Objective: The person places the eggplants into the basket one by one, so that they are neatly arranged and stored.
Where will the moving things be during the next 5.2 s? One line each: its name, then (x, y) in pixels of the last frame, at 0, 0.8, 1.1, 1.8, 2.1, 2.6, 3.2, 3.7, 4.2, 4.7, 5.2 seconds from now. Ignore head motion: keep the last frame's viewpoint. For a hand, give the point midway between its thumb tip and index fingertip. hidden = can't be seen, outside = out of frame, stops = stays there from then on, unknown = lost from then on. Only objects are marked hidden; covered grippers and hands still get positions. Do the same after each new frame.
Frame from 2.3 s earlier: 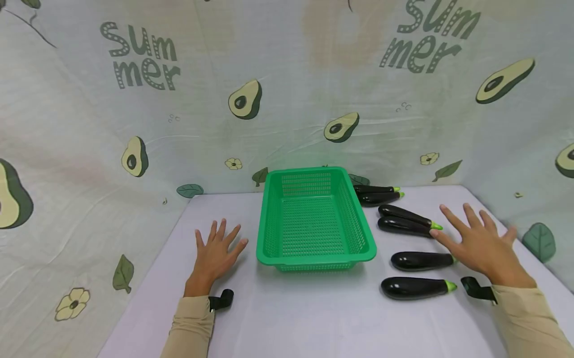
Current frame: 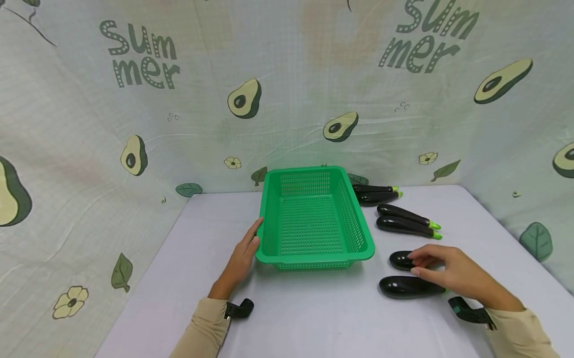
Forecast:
dark purple eggplant: (413, 287) (413, 287) (413, 287) (411, 286) (411, 283) (407, 269) (404, 257) (405, 246) (403, 233) (401, 225) (398, 219)
right hand: (415, 268) (413, 279) (412, 282) (410, 287) (408, 284) (406, 270) (408, 255) (414, 244) (410, 229) (408, 221) (404, 214)

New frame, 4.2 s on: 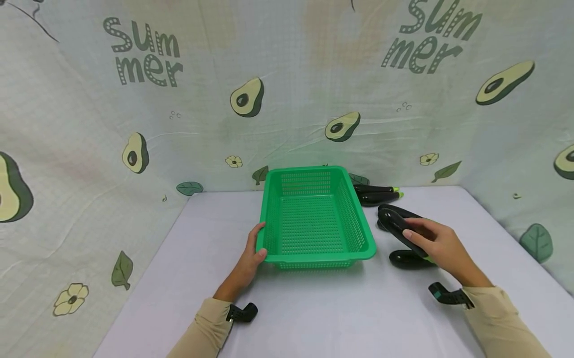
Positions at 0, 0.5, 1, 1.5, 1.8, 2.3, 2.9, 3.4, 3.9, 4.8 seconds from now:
dark purple eggplant: (404, 233) (402, 226) (399, 219) (393, 215) (392, 213) (383, 207) (381, 207) (375, 200) (368, 192) (354, 181)
right hand: (411, 229) (409, 221) (406, 214) (400, 210) (399, 209) (388, 202) (386, 201) (380, 197) (373, 190) (360, 180)

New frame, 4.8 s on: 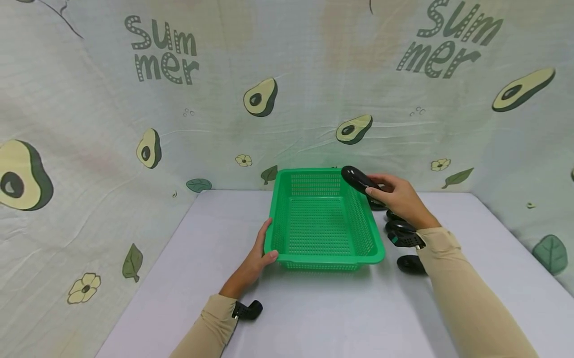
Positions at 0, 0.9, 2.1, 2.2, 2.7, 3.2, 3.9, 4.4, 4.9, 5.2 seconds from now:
dark purple eggplant: (364, 184) (347, 178) (323, 182) (323, 183) (319, 189) (318, 191) (319, 197) stops
right hand: (371, 184) (353, 177) (328, 181) (328, 182) (324, 187) (323, 190) (321, 195) stops

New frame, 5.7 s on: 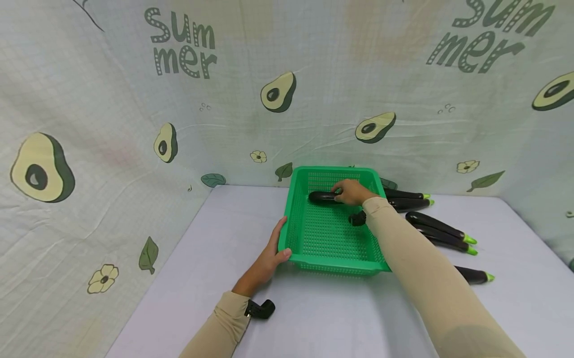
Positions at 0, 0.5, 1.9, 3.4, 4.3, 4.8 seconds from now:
right hand: (335, 196) (334, 196) (354, 173) (411, 201) (430, 225) (429, 240)

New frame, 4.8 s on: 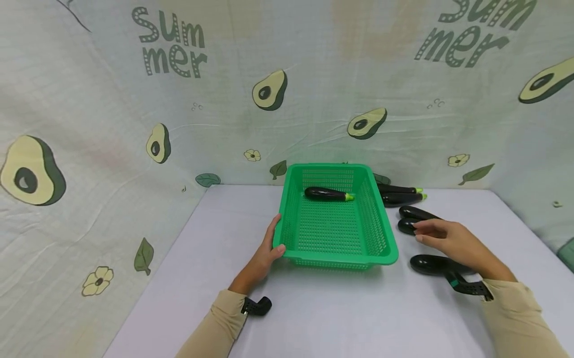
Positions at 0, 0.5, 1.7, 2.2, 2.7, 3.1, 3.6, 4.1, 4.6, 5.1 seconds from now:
dark purple eggplant: (442, 266) (442, 266) (442, 265) (441, 264) (436, 255) (434, 249) (433, 244) (434, 238) (433, 236) (432, 232)
right hand: (421, 233) (429, 247) (436, 264) (435, 262) (432, 251) (431, 242) (431, 236) (434, 231) (436, 230) (437, 226)

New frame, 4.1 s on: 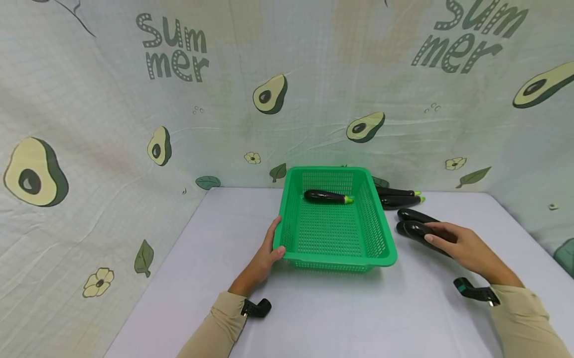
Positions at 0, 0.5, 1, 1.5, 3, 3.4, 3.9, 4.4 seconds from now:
dark purple eggplant: (432, 240) (432, 238) (430, 234) (426, 229) (397, 201) (390, 194) (378, 188) (368, 184)
right hand: (433, 233) (434, 232) (436, 228) (432, 219) (400, 194) (393, 189) (381, 183) (371, 181)

